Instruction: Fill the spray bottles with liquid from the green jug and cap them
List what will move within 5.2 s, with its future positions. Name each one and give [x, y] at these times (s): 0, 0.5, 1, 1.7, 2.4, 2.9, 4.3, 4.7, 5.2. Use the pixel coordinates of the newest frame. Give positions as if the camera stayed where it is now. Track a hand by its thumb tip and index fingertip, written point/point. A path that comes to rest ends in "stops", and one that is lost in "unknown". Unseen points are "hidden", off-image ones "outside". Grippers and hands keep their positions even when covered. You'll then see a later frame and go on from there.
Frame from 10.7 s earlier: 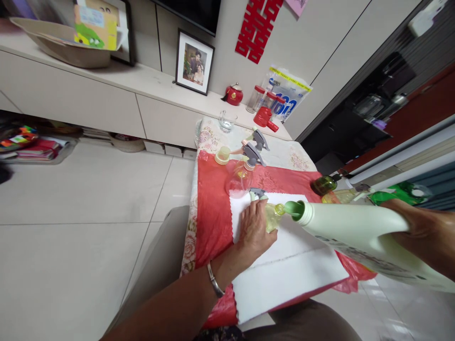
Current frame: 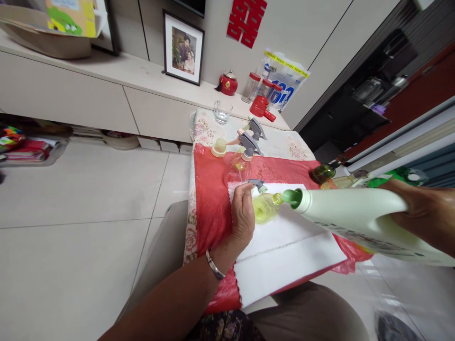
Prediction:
pale green detergent jug: hidden hidden [361, 218] [350, 190] [320, 186] [330, 194] stops
round yellow spray bottle: [264, 207] [264, 207] [264, 208] [269, 207] [265, 202] [263, 206] [287, 228] stops
gray trigger spray head: [257, 184] [257, 184] [257, 184] [257, 184] [257, 184] [257, 184] [274, 183] [265, 163] [272, 166]
left hand: [246, 191]/[252, 188] [246, 191]/[252, 188] [247, 190]/[252, 188] [260, 195]/[260, 188] [271, 212]/[264, 189] [270, 223]/[260, 191] [297, 214]/[277, 174] [301, 188]/[296, 164] [288, 182]/[297, 166]

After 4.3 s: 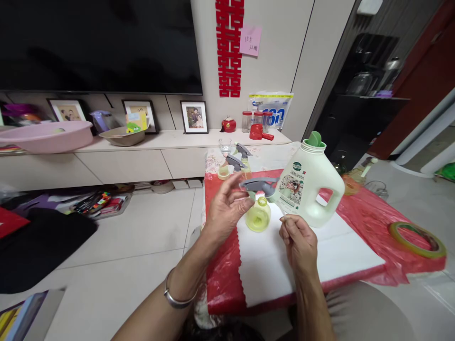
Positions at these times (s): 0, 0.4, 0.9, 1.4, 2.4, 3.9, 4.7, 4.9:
gray trigger spray head: [257, 187] [242, 171] [253, 173] [260, 190] [260, 197] [266, 197] stops
left hand: [255, 199]/[243, 176] [244, 178]/[240, 164] [250, 179]/[253, 166] [254, 193]/[262, 181] [260, 214]/[254, 200] [259, 214]/[256, 199] [257, 213]/[253, 203] [260, 207]/[256, 199]
right hand: [288, 218]/[282, 220] [299, 219]/[293, 213] [299, 221]/[297, 216] [277, 206]/[276, 198] [262, 203]/[260, 197] [262, 204]/[263, 199] [264, 206]/[264, 201] [268, 208]/[264, 202]

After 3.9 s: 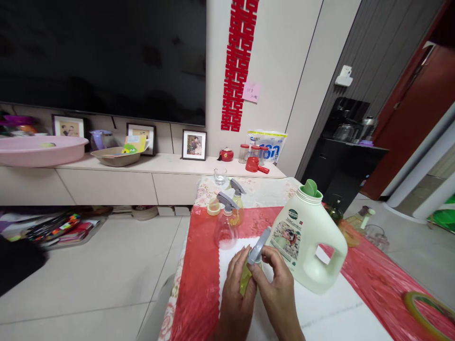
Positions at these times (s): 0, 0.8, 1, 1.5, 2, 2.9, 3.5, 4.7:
round yellow spray bottle: [247, 276] [248, 274] [250, 277] [252, 273] [255, 276] [252, 282] [250, 285] [247, 282]
gray trigger spray head: [259, 246] [258, 248] [259, 247] [261, 246] [261, 248] [263, 255] [257, 256] [253, 251]
left hand: [249, 273]/[248, 250] [247, 270]/[243, 253] [252, 265]/[248, 249] [258, 261]/[257, 248] [256, 259]/[258, 247] [252, 255]/[254, 244] [252, 258]/[257, 245] [250, 256]/[258, 256]
right hand: [254, 260]/[255, 253] [256, 265]/[256, 256] [261, 268]/[256, 257] [250, 281]/[255, 257] [245, 284]/[248, 251] [266, 266]/[259, 252] [258, 263]/[257, 251] [255, 262]/[255, 260]

